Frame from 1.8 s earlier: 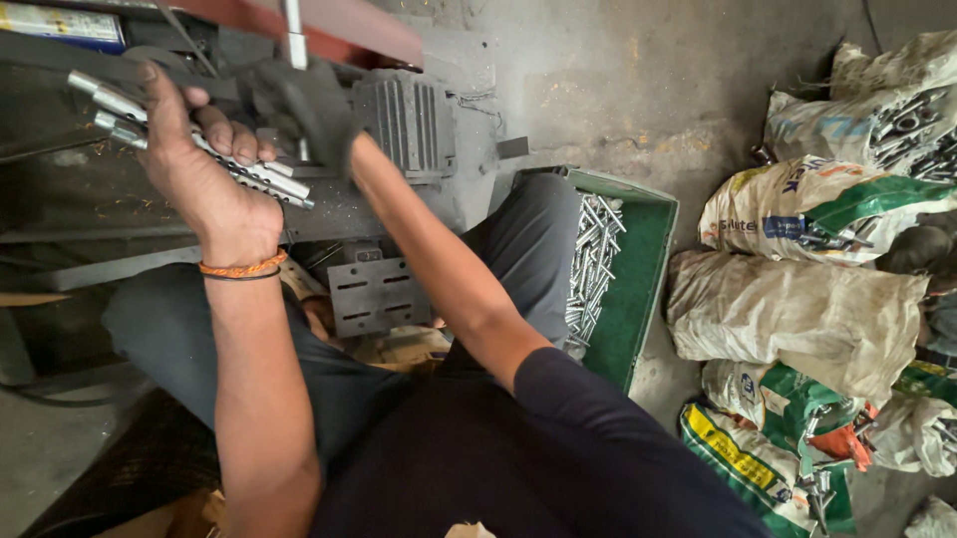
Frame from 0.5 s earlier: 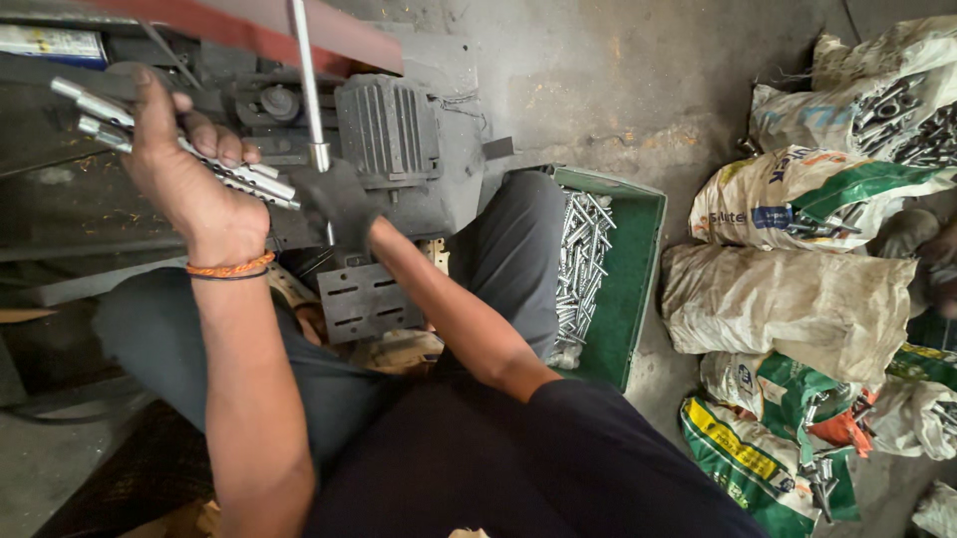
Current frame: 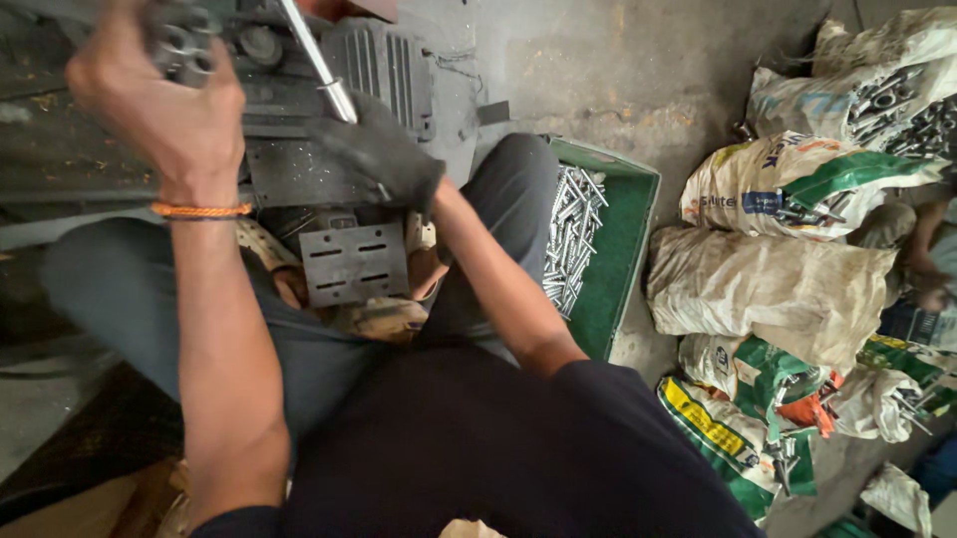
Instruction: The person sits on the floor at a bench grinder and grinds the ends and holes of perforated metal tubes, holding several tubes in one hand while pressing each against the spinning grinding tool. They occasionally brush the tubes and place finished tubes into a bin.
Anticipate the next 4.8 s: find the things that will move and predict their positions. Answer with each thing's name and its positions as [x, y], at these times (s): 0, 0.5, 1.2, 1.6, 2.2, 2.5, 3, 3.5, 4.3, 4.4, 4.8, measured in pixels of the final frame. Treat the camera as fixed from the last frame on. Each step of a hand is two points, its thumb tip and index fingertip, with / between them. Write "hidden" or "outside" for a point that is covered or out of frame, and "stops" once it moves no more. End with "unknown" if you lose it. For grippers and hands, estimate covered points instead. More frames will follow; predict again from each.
bunch of perforated metal tubes: [182, 45] [258, 95] [246, 119] [325, 106] [192, 80] [162, 69] [156, 67] [156, 64] [164, 55] stops
steel holding rod with handle: [339, 102] [443, 225] [432, 256] [397, 193] [317, 105] [303, 93] [284, 51] outside outside stops
perforated metal tube: [304, 36] [300, 75] [277, 90] [358, 66] [304, 4] outside outside outside outside stops
left hand: [197, 43]/[173, 19] [223, 77]/[231, 44] [243, 48]/[228, 81] [385, 108]/[358, 131] [205, 6]/[184, 41] outside/[163, 28] outside/[166, 31] outside/[167, 24] outside/[168, 16] stops
right hand: [310, 128]/[326, 128] [429, 251]/[428, 232] [427, 267]/[427, 279] [372, 209]/[372, 219] [286, 109]/[297, 130] [266, 97]/[277, 112] [243, 50]/[254, 77] outside/[255, 20] outside outside outside

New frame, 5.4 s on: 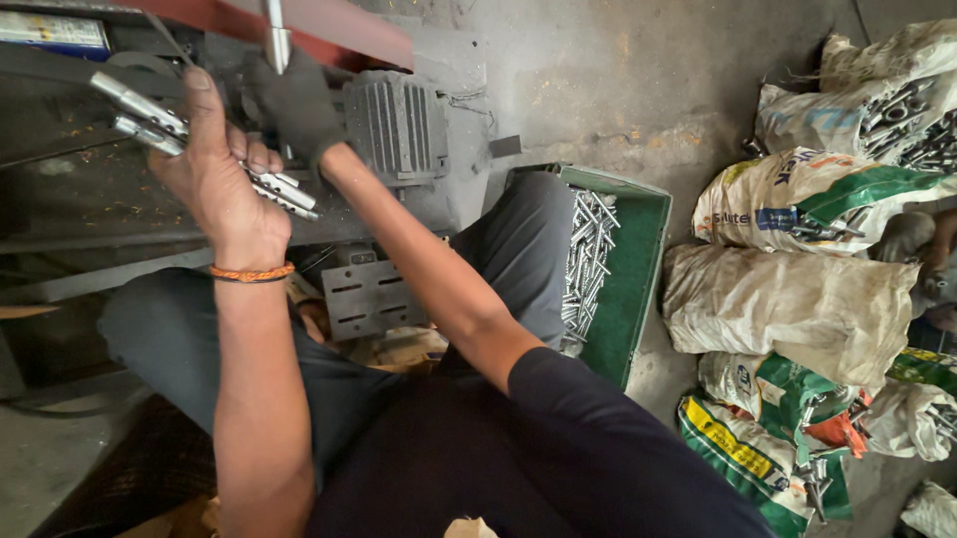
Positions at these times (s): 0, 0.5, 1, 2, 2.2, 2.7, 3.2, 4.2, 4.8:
bunch of perforated metal tubes: [205, 145] [212, 148] [212, 149] [239, 172] [244, 177] [280, 180] [272, 167] [249, 139] [253, 99]
steel holding rod with handle: [278, 49] [287, 90] [319, 148] [559, 281] [588, 300] [453, 333] [432, 312] [352, 151] [361, 99]
perforated metal tube: [274, 12] [277, 32] [313, 66] [628, 212] hidden hidden hidden hidden hidden
perforated metal tube: hidden hidden hidden hidden hidden hidden [326, 191] [336, 56] [351, 26]
right hand: [238, 35]/[249, 57] [248, 89]/[252, 98] [279, 142]/[295, 151] [560, 264]/[562, 299] [618, 271]/[618, 298] [466, 346]/[455, 349] [418, 329]/[415, 321] [322, 163]/[324, 163] [342, 130]/[342, 132]

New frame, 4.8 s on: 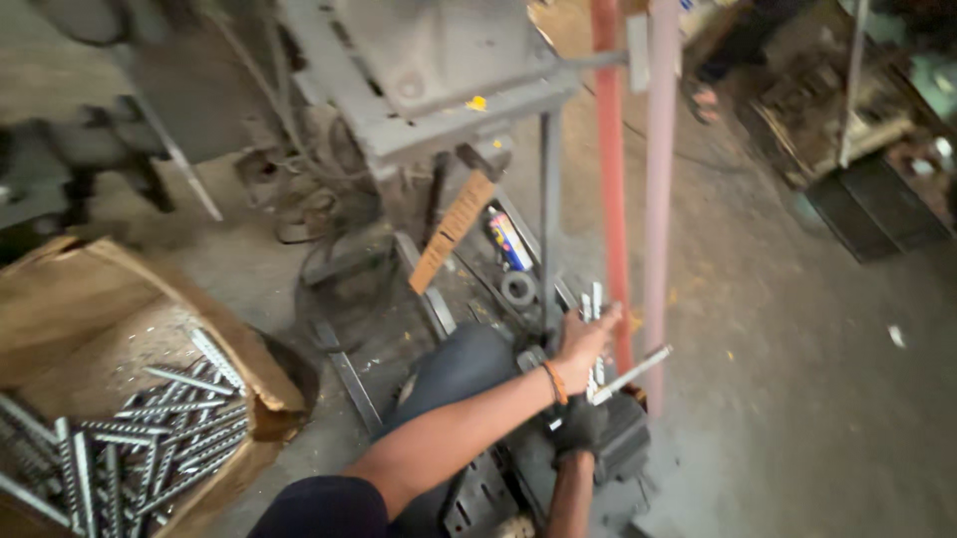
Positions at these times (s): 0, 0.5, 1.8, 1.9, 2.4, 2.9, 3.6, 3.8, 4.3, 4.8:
bunch of perforated metal tubes: [594, 341] [606, 338] [601, 321] [593, 331] [562, 347] [550, 373] [561, 373] stops
steel holding rod with handle: [601, 395] [613, 385] [607, 379] [606, 378] [590, 411] [578, 409] [591, 392] [597, 390] [618, 383] [622, 369]
perforated metal tube: [637, 371] [645, 366] [637, 358] [637, 357] [632, 379] [618, 384] [622, 375] [626, 376] [639, 374] [637, 361]
left hand: [620, 308]/[615, 319] [635, 312]/[628, 323] [626, 304]/[619, 325] [622, 312]/[611, 330] [588, 318]/[575, 338] [573, 340]/[561, 359] [585, 340]/[572, 358] stops
right hand: [574, 391]/[573, 392] [573, 374]/[571, 376] [531, 341]/[531, 345] [550, 349]/[549, 352] [569, 393]/[565, 399] [567, 393]/[560, 401] [580, 373]/[564, 383] [587, 373]/[573, 381] [596, 367]/[589, 377] [607, 351]/[591, 355]

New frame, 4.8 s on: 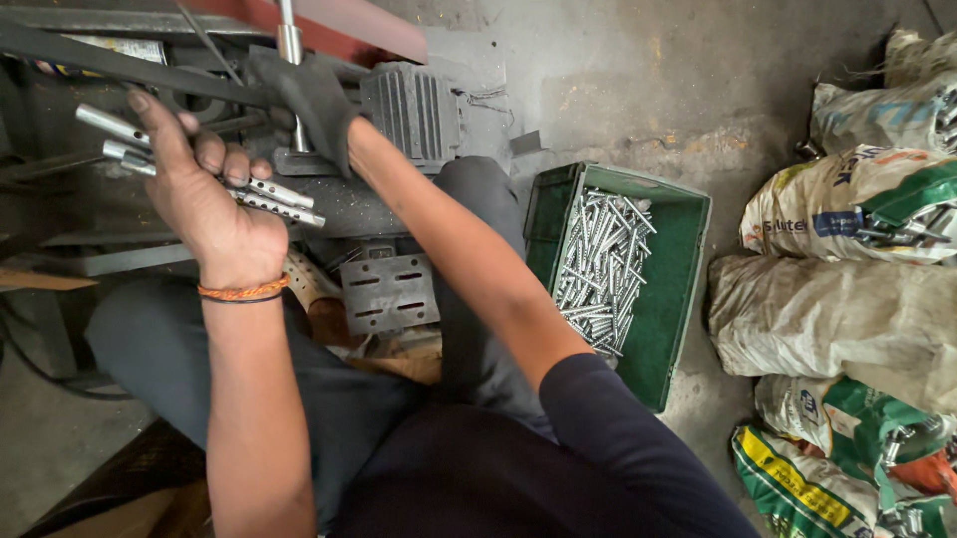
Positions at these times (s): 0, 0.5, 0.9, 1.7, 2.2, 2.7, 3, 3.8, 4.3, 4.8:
bunch of perforated metal tubes: [202, 167] [199, 169] [198, 164] [203, 159] [208, 156] [211, 156] [213, 152] [197, 82] [235, 141] [153, 156]
steel holding rod with handle: [290, 43] [285, 34] [290, 28] [290, 19] [292, 19] [289, 20] [287, 47] [362, 124] [386, 161] [420, 163]
perforated metal tube: [286, 10] [283, 12] hidden hidden hidden [287, 3] [283, 15] [316, 59] [307, 124] [305, 105]
left hand: [130, 101]/[187, 136] [131, 103]/[189, 135] [128, 98]/[190, 132] [136, 90]/[192, 127] [144, 90]/[199, 125] [147, 90]/[201, 125] [158, 85]/[205, 123] [235, 87]/[204, 62] [202, 120]/[208, 78] [62, 87]/[98, 131]
right hand: [245, 50]/[248, 79] [240, 42]/[240, 79] [241, 30]/[265, 60] [245, 21]/[263, 53] [250, 23]/[261, 56] [245, 24]/[249, 60] [244, 45]/[248, 83] [347, 157]/[350, 154] [381, 192]/[385, 172] [411, 196]/[413, 184]

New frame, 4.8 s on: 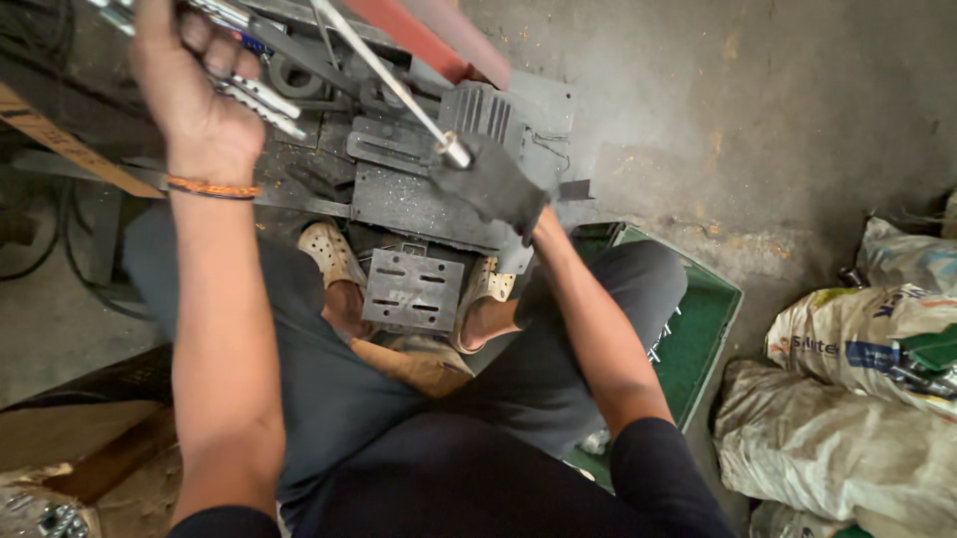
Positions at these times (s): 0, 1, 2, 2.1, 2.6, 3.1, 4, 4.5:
bunch of perforated metal tubes: [209, 63] [352, 78] [289, 70] [292, 73] [289, 71] [278, 69] [279, 56] [256, 68]
steel holding rod with handle: [453, 149] [423, 135] [416, 91] [416, 85] [419, 66] [416, 49] outside [465, 5]
perforated metal tube: [361, 54] [369, 27] [437, 17] [438, 7] outside outside outside hidden
left hand: outside/[169, 24] [385, 51]/[378, 69] outside/[316, 23] outside/[316, 18] outside/[311, 15] outside/[298, 25] outside/[300, 14] outside/[242, 15]
right hand: [436, 178]/[442, 168] [404, 161]/[409, 148] [373, 81]/[357, 76] [377, 76]/[366, 80] [381, 63]/[382, 72] [373, 38]/[375, 54] outside/[395, 11] outside/[422, 31]

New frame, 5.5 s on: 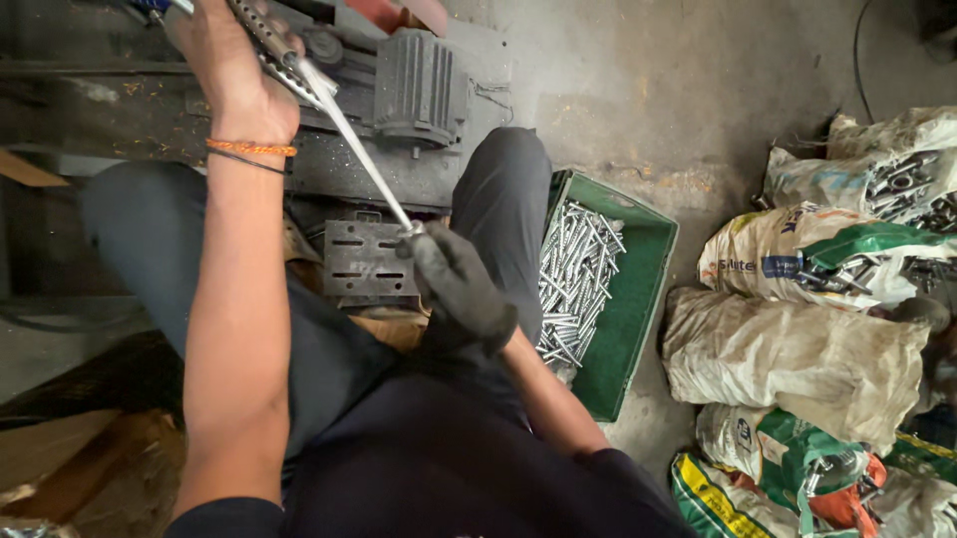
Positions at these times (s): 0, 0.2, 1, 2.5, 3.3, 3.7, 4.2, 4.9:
bunch of perforated metal tubes: [262, 42] [261, 43] [319, 45] [289, 69] [273, 60] [264, 37] [270, 8] outside
steel holding rod with handle: [410, 229] [402, 224] [402, 179] [343, 54] [328, 42] [330, 12] outside outside
perforated metal tube: hidden hidden [361, 52] outside outside outside outside outside
left hand: outside outside outside/[358, 34] [332, 46]/[327, 56] [285, 12]/[293, 64] outside/[290, 39] outside/[300, 7] outside
right hand: [420, 240]/[401, 251] [407, 236]/[394, 252] [374, 197]/[377, 196] [311, 52]/[315, 87] [281, 55]/[277, 63] [279, 78]/[280, 41] [284, 1]/[282, 22] outside

